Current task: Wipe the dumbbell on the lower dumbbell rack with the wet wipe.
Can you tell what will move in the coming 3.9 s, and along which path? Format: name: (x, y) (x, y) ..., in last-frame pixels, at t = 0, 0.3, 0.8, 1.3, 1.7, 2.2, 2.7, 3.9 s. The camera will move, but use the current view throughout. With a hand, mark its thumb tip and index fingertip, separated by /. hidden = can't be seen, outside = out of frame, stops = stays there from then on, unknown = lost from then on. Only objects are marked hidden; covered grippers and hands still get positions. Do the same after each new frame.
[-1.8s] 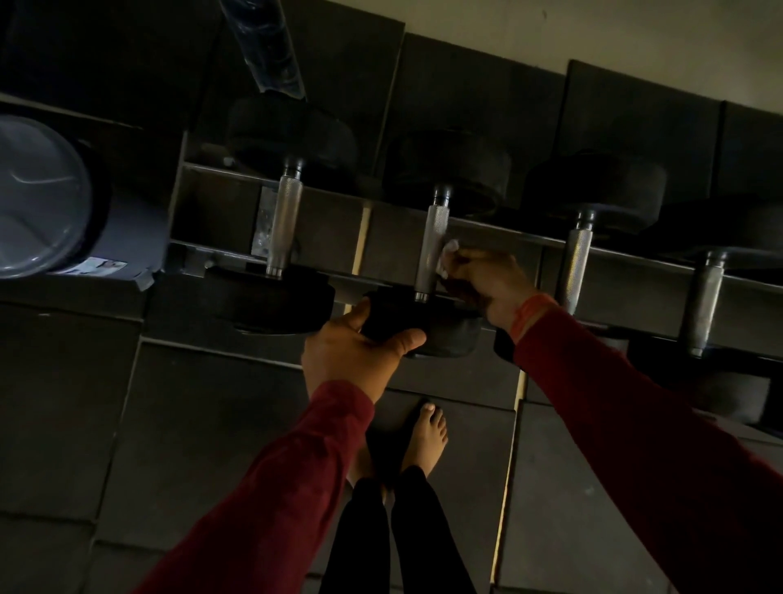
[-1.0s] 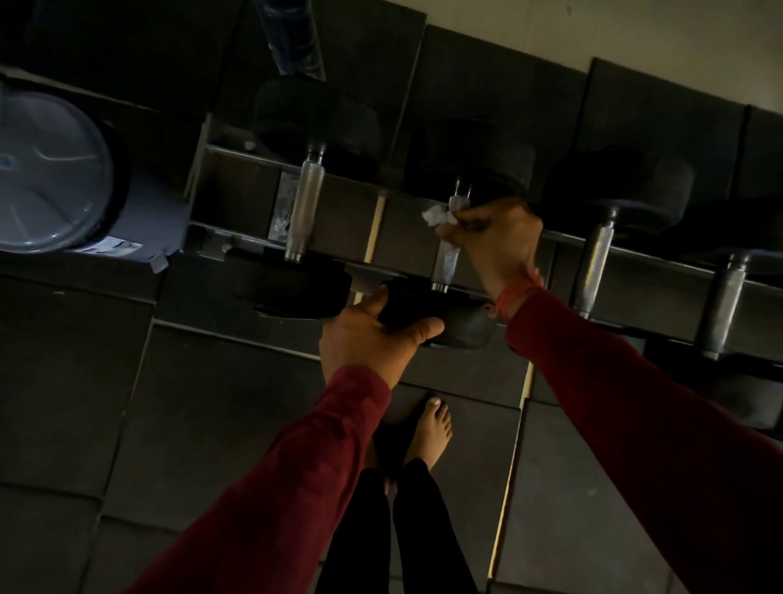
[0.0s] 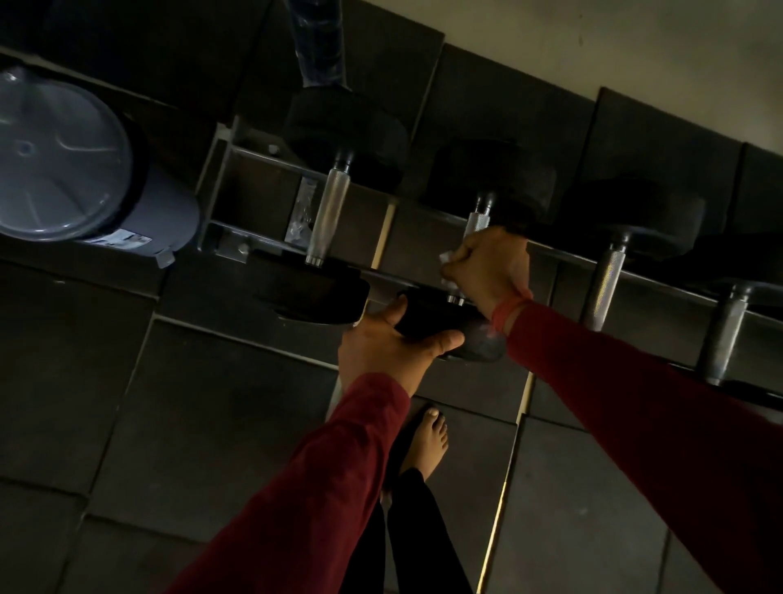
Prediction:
white wet wipe: (447, 263) (452, 256) (576, 299) (595, 328) (583, 314) (580, 315) (578, 315) (595, 323)
left hand: (467, 330)/(409, 296) (459, 330)/(421, 299) (549, 354)/(536, 316) (615, 387)/(573, 358) (616, 386)/(568, 351) (615, 386)/(557, 346) (612, 386)/(563, 349) (613, 386)/(554, 348)
right hand: (442, 259)/(452, 263) (448, 259)/(458, 254) (579, 309)/(583, 295) (596, 316)/(585, 312) (583, 327)/(587, 321) (578, 319)/(590, 314) (578, 318)/(593, 309) (608, 322)/(601, 319)

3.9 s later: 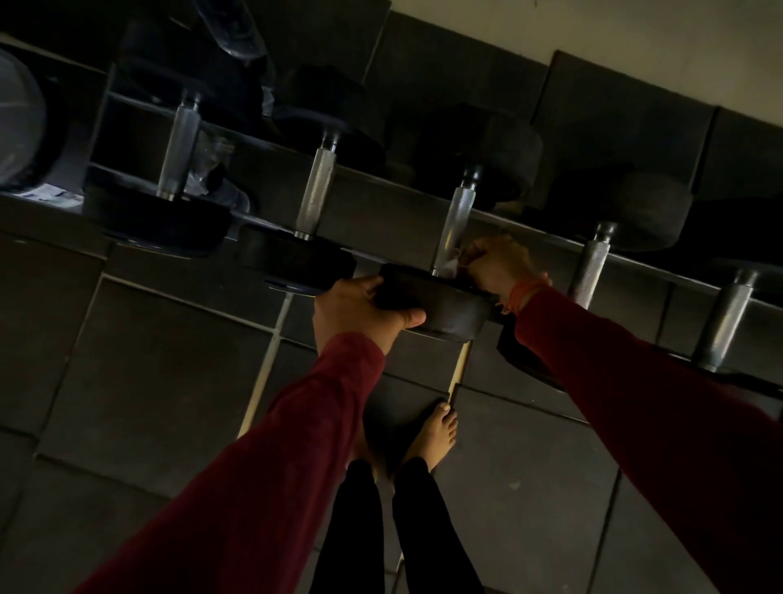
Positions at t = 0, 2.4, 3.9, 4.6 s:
white wet wipe: (453, 265) (467, 194) (446, 195) (469, 210)
right hand: (464, 263)/(459, 261) (472, 182)/(475, 196) (443, 176)/(461, 185) (478, 201)/(488, 198)

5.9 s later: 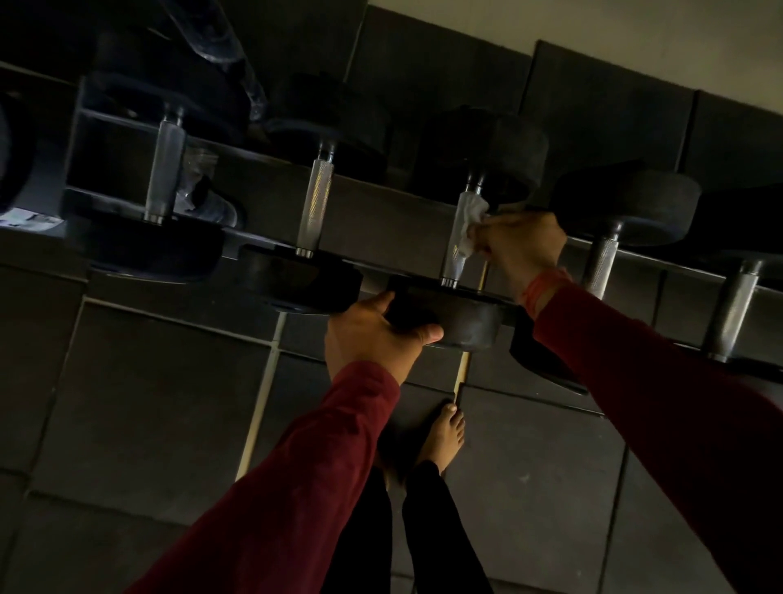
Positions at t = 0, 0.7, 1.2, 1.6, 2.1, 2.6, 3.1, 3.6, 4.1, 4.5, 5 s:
white wet wipe: (471, 225) (441, 240) (447, 225) (497, 258) (587, 310) (567, 311) (551, 310) (537, 309) (561, 315) (585, 321) (602, 313)
left hand: (443, 325)/(395, 292) (442, 326)/(397, 296) (440, 325)/(399, 295) (464, 335)/(456, 289) (617, 363)/(575, 334) (608, 360)/(571, 331) (607, 361)/(573, 339) (610, 360)/(569, 335) (606, 359)/(571, 334) (609, 359)/(570, 334) (611, 360)/(577, 338)
right hand: (468, 231)/(481, 230) (439, 238)/(446, 233) (448, 207)/(456, 205) (498, 264)/(506, 256) (610, 319)/(606, 311) (582, 304)/(583, 305) (570, 320)/(546, 313) (541, 314)/(522, 315) (599, 294)/(579, 292) (602, 317)/(590, 320) (601, 322)/(608, 320)

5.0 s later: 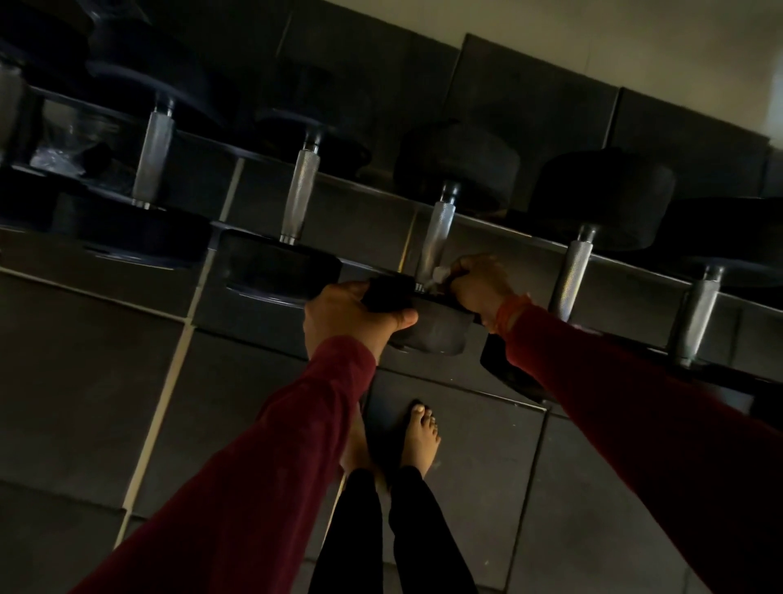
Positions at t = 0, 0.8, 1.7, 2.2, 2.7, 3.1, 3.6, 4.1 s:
white wet wipe: (442, 276) (430, 272) (454, 209) (449, 213) (460, 204) (430, 200) (427, 198) (458, 222)
right hand: (444, 286)/(443, 281) (433, 277)/(442, 266) (463, 205)/(470, 211) (465, 199)/(471, 208) (454, 199)/(465, 202) (437, 192)/(443, 197) (423, 190)/(438, 193) (453, 215)/(463, 217)

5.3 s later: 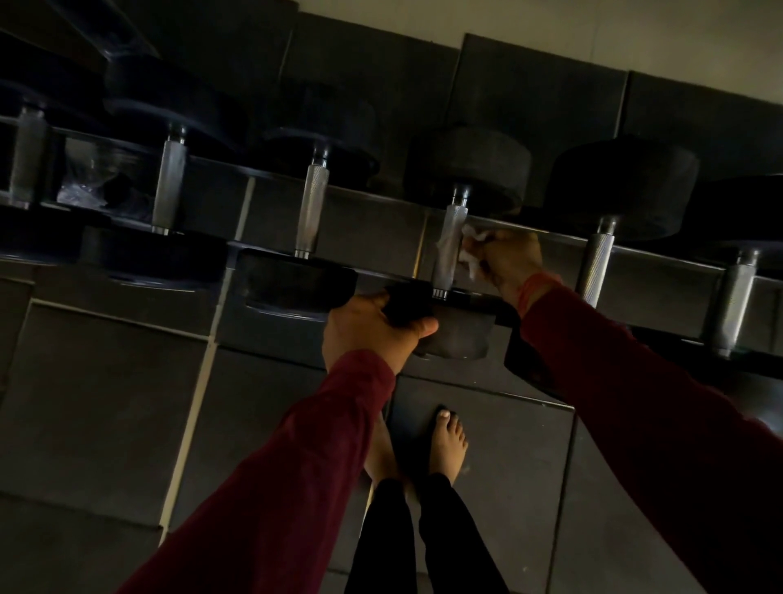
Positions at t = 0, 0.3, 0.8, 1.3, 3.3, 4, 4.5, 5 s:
white wet wipe: (471, 247) (463, 270) (435, 258) (434, 245) hidden (592, 305) (593, 299) (598, 299)
left hand: (436, 318)/(407, 298) (437, 318)/(406, 300) (437, 316)/(404, 298) (437, 316)/(397, 294) (591, 376)/(543, 335) (593, 375)/(541, 336) (591, 375)/(548, 340) (588, 373)/(550, 344)
right hand: (459, 239)/(468, 240) (455, 273)/(460, 274) (423, 251)/(433, 250) (426, 231)/(438, 230) (576, 284)/(573, 276) (599, 312)/(596, 309) (613, 310)/(600, 307) (616, 306)/(605, 305)

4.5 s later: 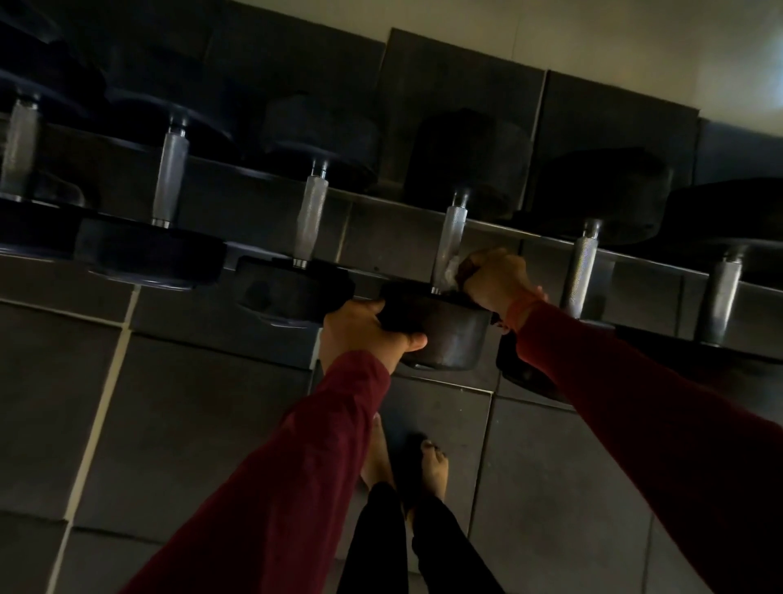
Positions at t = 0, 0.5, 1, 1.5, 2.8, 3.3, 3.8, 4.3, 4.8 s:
white wet wipe: (453, 271) (454, 269) (452, 220) (462, 209) (445, 205) (444, 204) (467, 219) (468, 238) (457, 230)
right hand: (471, 281)/(459, 278) (471, 276)/(460, 275) (472, 215)/(479, 216) (467, 209)/(474, 217) (444, 198)/(455, 201) (441, 190)/(458, 202) (469, 208)/(474, 225) (462, 236)/(461, 237) (447, 240)/(449, 233)

